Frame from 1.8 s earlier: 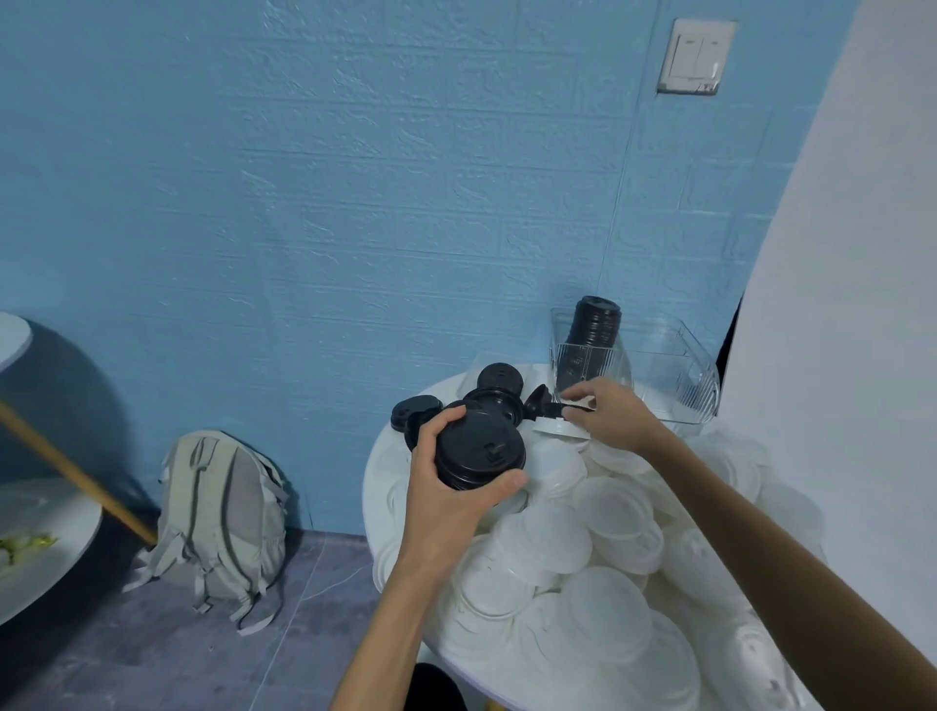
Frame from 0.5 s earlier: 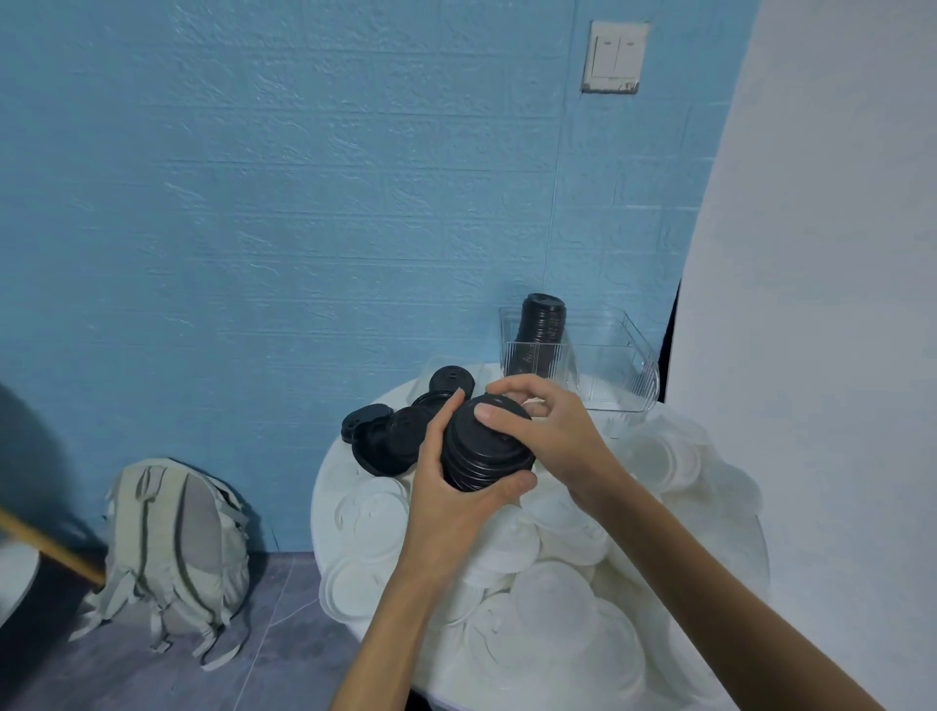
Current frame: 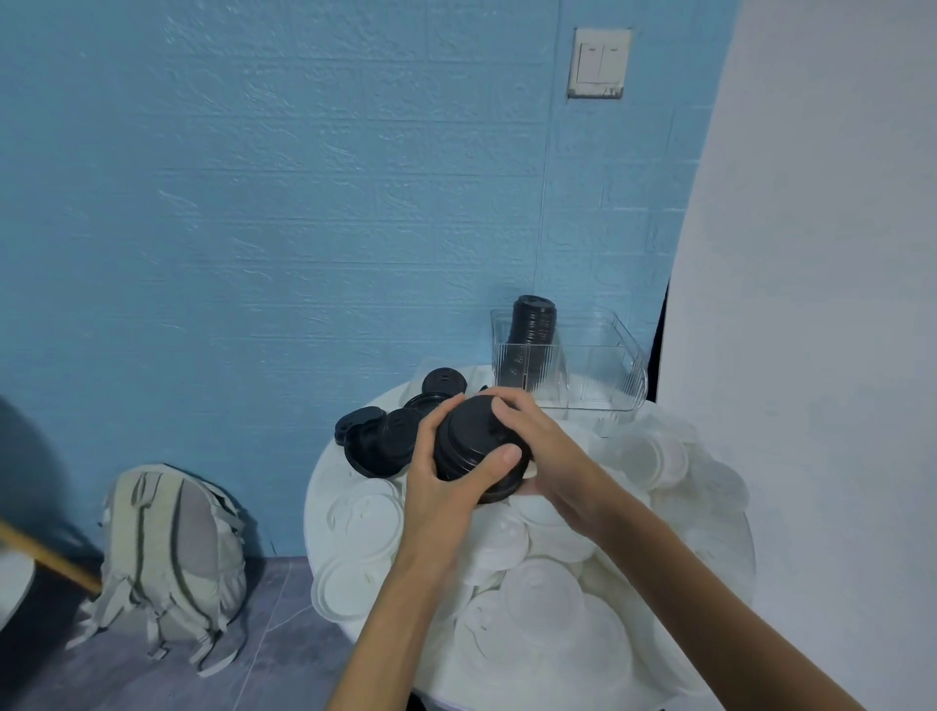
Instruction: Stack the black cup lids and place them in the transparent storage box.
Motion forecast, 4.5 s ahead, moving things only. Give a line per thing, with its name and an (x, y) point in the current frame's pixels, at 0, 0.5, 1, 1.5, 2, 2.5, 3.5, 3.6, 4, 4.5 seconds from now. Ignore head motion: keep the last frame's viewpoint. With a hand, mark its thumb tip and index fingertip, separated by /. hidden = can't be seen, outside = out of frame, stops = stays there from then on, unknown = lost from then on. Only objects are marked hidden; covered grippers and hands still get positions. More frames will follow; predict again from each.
stack of black cup lids: (482, 446) (496, 443) (532, 225) (584, 158) (596, 234) (598, 296) (587, 339) (586, 341) (584, 350) (581, 354)
left hand: (524, 458)/(477, 396) (533, 453)/(496, 387) (552, 178)/(527, 154) (584, 89)/(572, 115) (601, 190)/(587, 191) (602, 239)/(590, 250) (589, 296)/(575, 305) (590, 304)/(575, 306) (590, 308)/(570, 315) (587, 322)/(570, 334)
right hand: (490, 400)/(473, 398) (517, 399)/(492, 390) (554, 172)/(541, 160) (598, 93)/(597, 81) (613, 180)/(610, 170) (609, 249)/(614, 252) (599, 303)/(594, 301) (599, 308)/(594, 304) (598, 320)/(595, 318) (593, 315)/(592, 314)

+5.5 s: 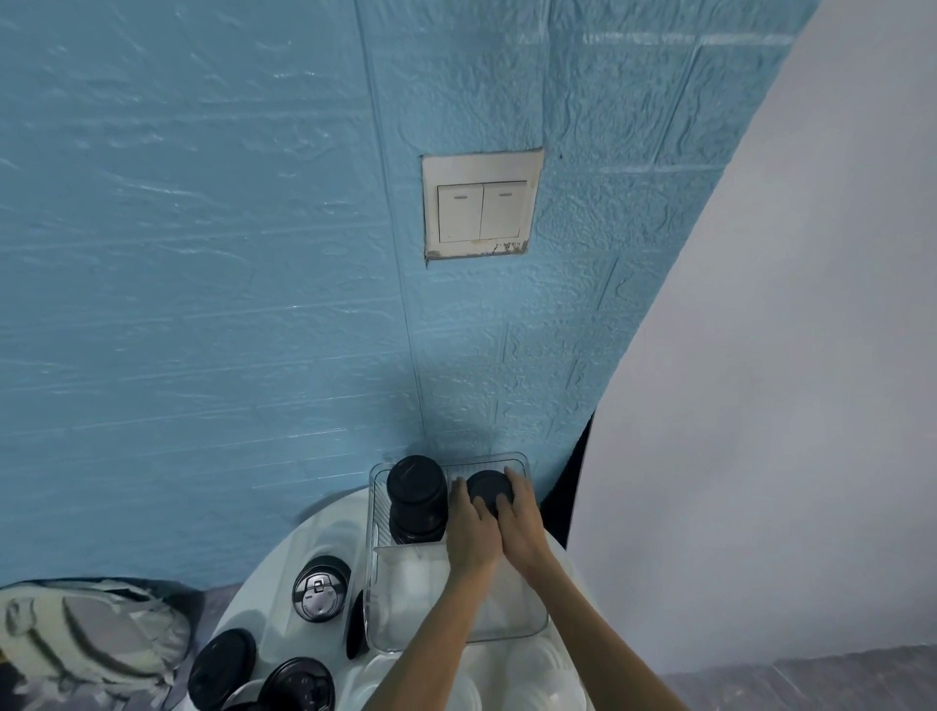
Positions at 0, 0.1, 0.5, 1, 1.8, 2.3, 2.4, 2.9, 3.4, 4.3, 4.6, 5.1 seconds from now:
left hand: (469, 496)/(454, 472) (470, 495)/(455, 473) (470, 507)/(458, 476) (482, 485)/(473, 459) (406, 626)/(397, 582) outside outside outside outside outside outside outside
right hand: (506, 497)/(511, 471) (503, 495)/(510, 470) (497, 504)/(494, 492) (498, 482)/(501, 456) (433, 625)/(440, 587) outside outside outside outside outside outside outside

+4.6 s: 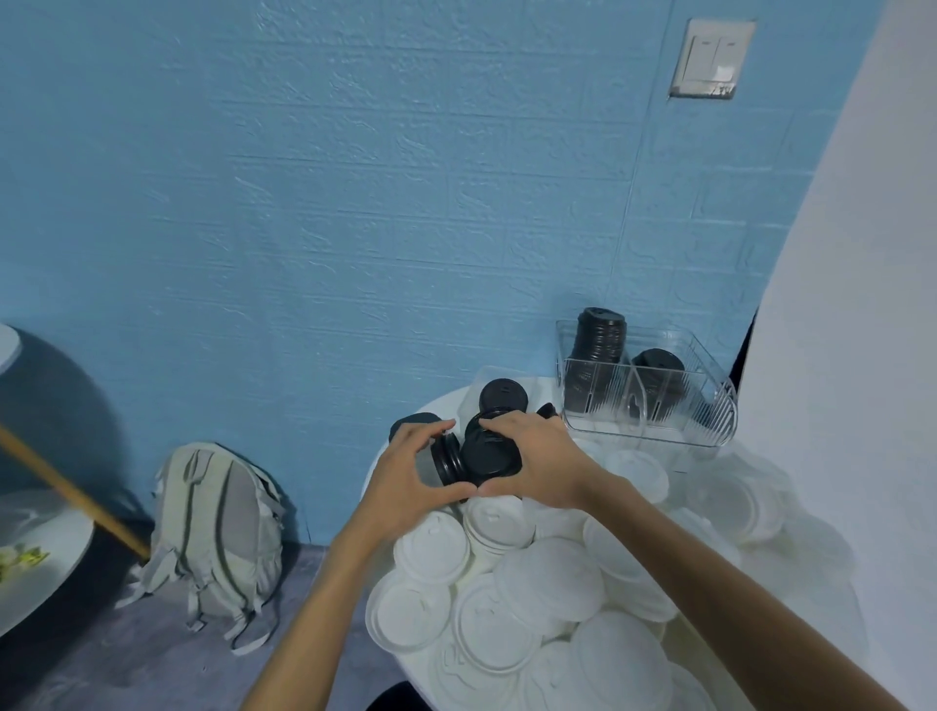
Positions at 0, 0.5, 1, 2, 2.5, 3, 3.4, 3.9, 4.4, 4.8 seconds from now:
stack of black cup lids: (447, 459) (444, 458) (454, 429) (536, 430) (510, 424) (471, 423) (461, 436) (453, 444) (459, 448) (439, 453)
left hand: (479, 489)/(456, 421) (474, 487)/(459, 435) (485, 460)/(477, 408) (568, 472)/(551, 381) (547, 463)/(519, 389) (524, 466)/(454, 353) (512, 475)/(478, 382) (512, 469)/(471, 389) (508, 459)/(484, 398) (485, 465)/(446, 396)
right hand: (474, 483)/(481, 413) (483, 487)/(485, 412) (484, 479)/(489, 403) (529, 456)/(564, 362) (514, 422)/(543, 352) (474, 427)/(510, 360) (459, 438)/(499, 371) (452, 450)/(479, 386) (463, 449)/(489, 383) (462, 439)/(467, 408)

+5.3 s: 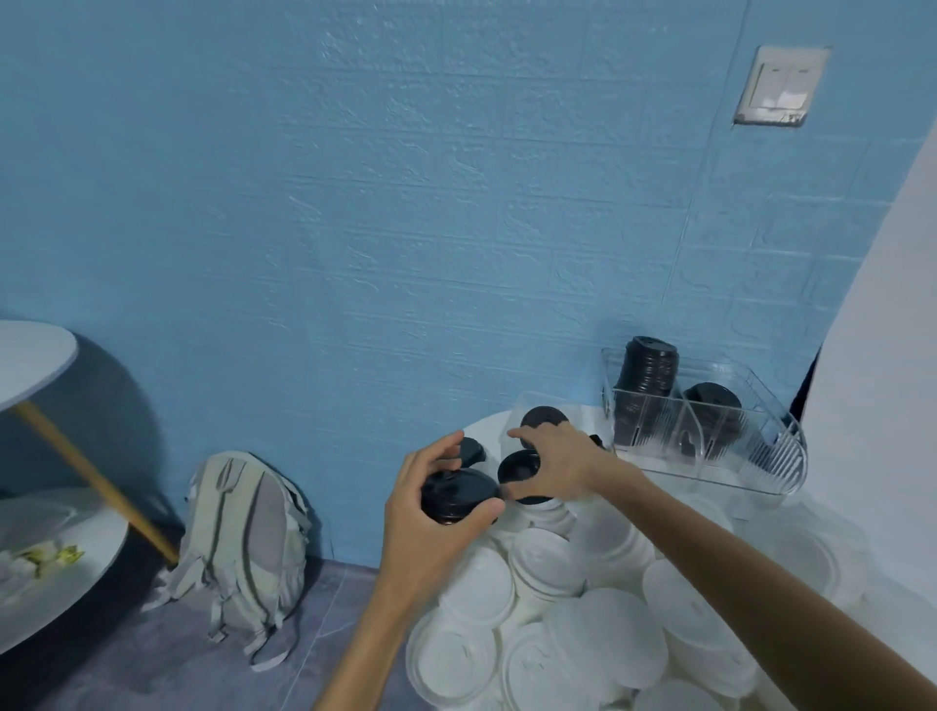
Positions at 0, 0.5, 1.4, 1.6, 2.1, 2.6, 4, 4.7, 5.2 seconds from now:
stack of black cup lids: (460, 495) (475, 502) (502, 502) (499, 500) (492, 496) (433, 490) (524, 503) (545, 488) (519, 477)
black cup lid: (523, 475) (533, 443) (507, 489) hidden hidden hidden hidden hidden hidden
black cup lid: (467, 450) (467, 450) (467, 450) (467, 450) (467, 450) (467, 450) (528, 488) hidden hidden
black cup lid: (594, 441) (594, 441) (594, 441) (594, 441) (594, 441) (594, 441) (594, 441) (594, 441) (585, 461)
left hand: (501, 507)/(465, 437) (520, 517)/(472, 437) (563, 539)/(505, 429) (550, 528)/(507, 441) (534, 517)/(504, 449) (475, 510)/(435, 444) (568, 539)/(520, 445) (595, 518)/(550, 448) (564, 505)/(521, 438)
right hand: (496, 491)/(509, 432) (505, 453)/(513, 399) (505, 538)/(481, 464) (495, 509)/(494, 447) (486, 504)/(489, 444) (471, 426)/(479, 417) (506, 522)/(502, 463) (562, 441)/(565, 440) (556, 453)/(588, 435)

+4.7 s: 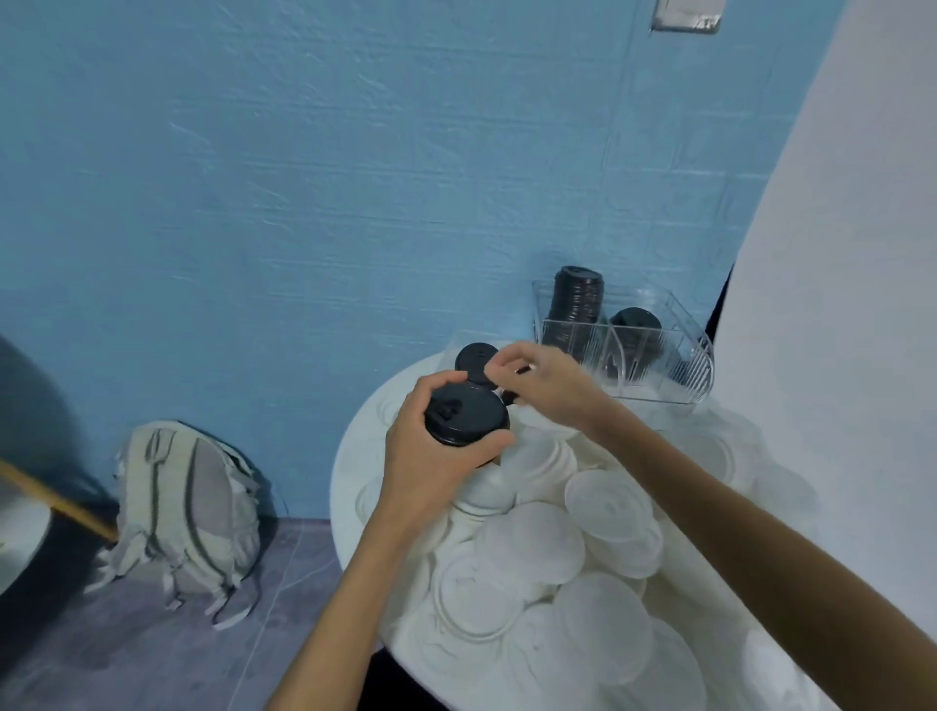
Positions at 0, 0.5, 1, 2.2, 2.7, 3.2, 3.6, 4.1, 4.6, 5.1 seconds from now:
stack of black cup lids: (466, 415) (442, 408) (440, 407) (453, 407) (448, 409) (427, 397) (413, 393) (405, 387) (453, 395) (538, 393)
black cup lid: (511, 393) (514, 389) (514, 388) (450, 388) hidden hidden hidden hidden hidden hidden
black cup lid: (476, 362) (476, 362) (476, 362) (476, 362) (476, 362) (476, 362) (460, 360) (457, 323) (473, 356) hidden
left hand: (513, 438)/(469, 376) (486, 430)/(442, 369) (484, 429)/(440, 367) (508, 427)/(449, 352) (502, 433)/(449, 373) (472, 412)/(418, 374) (457, 407)/(404, 368) (452, 402)/(398, 365) (507, 417)/(436, 358) (586, 432)/(535, 343)
right hand: (486, 370)/(490, 369) (487, 385)/(519, 366) (532, 400)/(522, 378) (460, 375)/(445, 380) (436, 387)/(450, 386) (444, 333)/(461, 329) (455, 382)/(466, 348) (450, 349)/(458, 308) (460, 406)/(456, 349) (511, 389)/(509, 347)

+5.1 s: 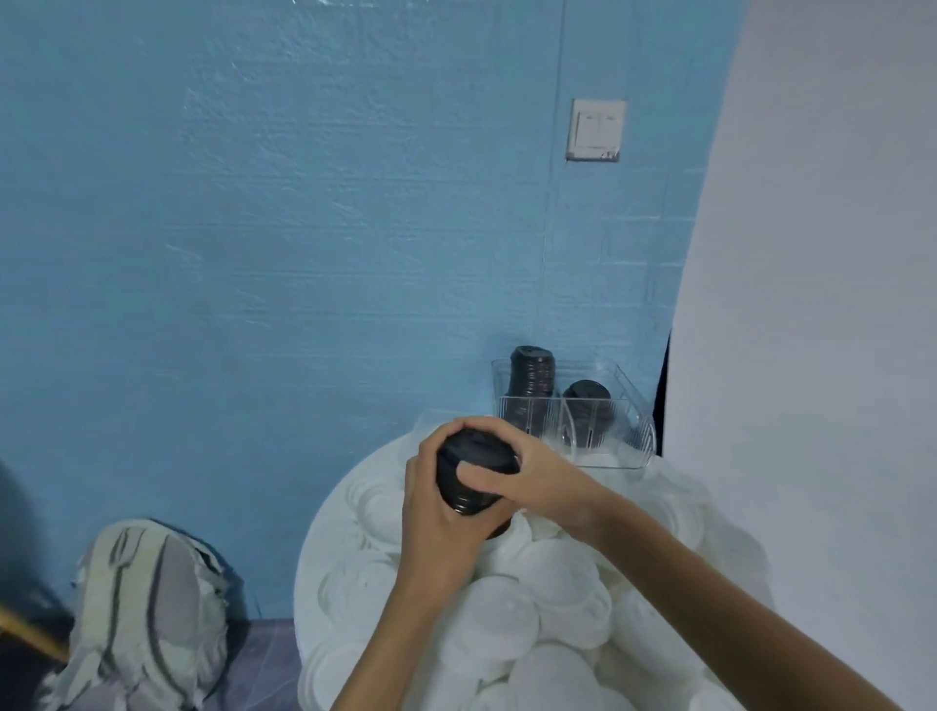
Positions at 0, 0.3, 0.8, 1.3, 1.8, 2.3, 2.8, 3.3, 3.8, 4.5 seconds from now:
stack of black cup lids: (477, 471) (529, 466) (580, 453) (560, 424) (586, 286) (617, 264) (607, 318) (599, 358) (595, 364) (596, 367)
left hand: (522, 504)/(472, 425) (592, 504)/(525, 413) (613, 454)/(578, 401) (591, 427)/(563, 375) (604, 273)/(583, 258) (622, 249)/(621, 236) (613, 299)/(606, 307) (612, 318)/(611, 303) (596, 359)/(595, 351) (594, 367)/(583, 356)
right hand: (451, 469)/(452, 429) (525, 436)/(510, 420) (592, 415)/(572, 401) (586, 396)/(560, 394) (601, 279)/(590, 268) (633, 261)/(628, 253) (619, 317)/(610, 312) (607, 377)/(596, 379) (607, 361)/(595, 357) (606, 362)/(601, 361)

